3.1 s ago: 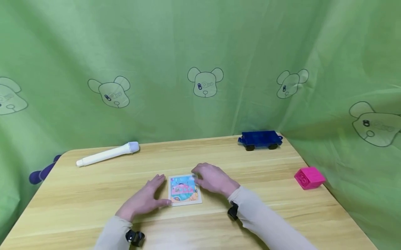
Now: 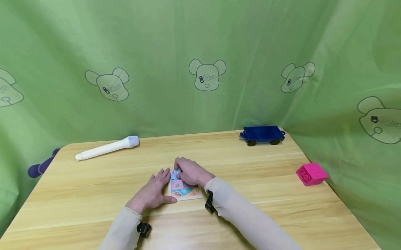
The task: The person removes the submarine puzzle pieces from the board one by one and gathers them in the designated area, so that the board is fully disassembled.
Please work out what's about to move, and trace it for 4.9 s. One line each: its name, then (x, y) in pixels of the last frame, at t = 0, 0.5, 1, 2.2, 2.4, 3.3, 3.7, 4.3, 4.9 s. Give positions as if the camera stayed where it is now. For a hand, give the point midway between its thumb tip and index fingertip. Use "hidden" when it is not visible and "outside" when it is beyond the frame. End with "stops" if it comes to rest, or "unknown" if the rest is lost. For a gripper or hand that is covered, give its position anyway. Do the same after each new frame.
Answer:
light blue corner puzzle piece: (176, 174) (177, 175) (178, 174) (218, 163) (220, 162) stops
right hand: (187, 172) (187, 171) (189, 169) (228, 158) (230, 158) (230, 157) (215, 158) (190, 175) (190, 176)

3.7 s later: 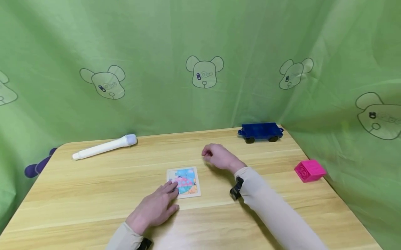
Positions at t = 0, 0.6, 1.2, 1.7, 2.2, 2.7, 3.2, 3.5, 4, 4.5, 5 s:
light blue edge puzzle piece: (182, 172) (180, 173) (180, 173) (179, 172) (181, 172) (184, 170) (208, 166) (223, 162) (236, 158) stops
right hand: (213, 156) (188, 173) (189, 174) (189, 173) (190, 169) (194, 166) (219, 162) (233, 159) (246, 155) stops

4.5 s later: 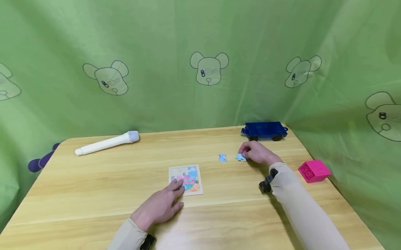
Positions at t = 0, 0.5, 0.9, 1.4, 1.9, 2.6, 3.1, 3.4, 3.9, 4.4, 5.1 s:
light blue corner puzzle piece: (192, 170) (192, 170) (192, 170) (192, 170) (192, 170) (191, 170) (191, 169) (192, 169) (192, 169) (201, 167) (234, 159)
right hand: (251, 153) (251, 153) (244, 149) (217, 156) (203, 166) (199, 173) (198, 169) (199, 169) (200, 165) (209, 162) (243, 154)

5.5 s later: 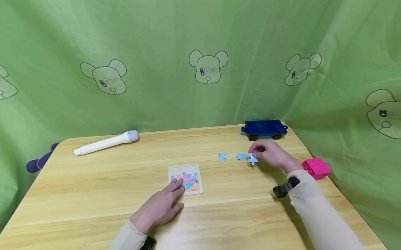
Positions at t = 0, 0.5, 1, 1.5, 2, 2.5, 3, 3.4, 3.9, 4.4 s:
light blue corner puzzle piece: (253, 159) (262, 159) stops
right hand: (260, 153) (271, 154) (270, 154) (266, 148) (234, 150) (208, 159) (192, 169) (188, 172) (188, 174) (188, 177)

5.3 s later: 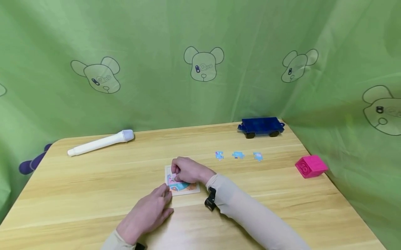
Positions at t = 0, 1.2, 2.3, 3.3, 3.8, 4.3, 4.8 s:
pink and blue edge puzzle piece: (174, 178) (182, 176) (220, 174) stops
right hand: (185, 175) (192, 171) (230, 170) (232, 165) (212, 168) (196, 174) (190, 175)

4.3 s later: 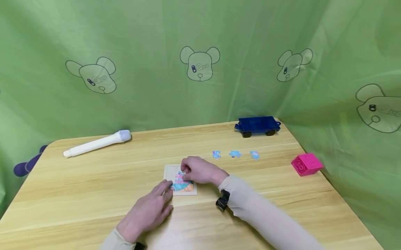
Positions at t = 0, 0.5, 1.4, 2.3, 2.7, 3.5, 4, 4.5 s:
pink puzzle piece with tabs: (180, 178) (179, 176) (179, 177) (180, 177) (182, 178) (207, 171) (226, 171) (239, 169)
right hand: (193, 174) (188, 175) (188, 176) (189, 173) (191, 173) (216, 165) (235, 165) (249, 162)

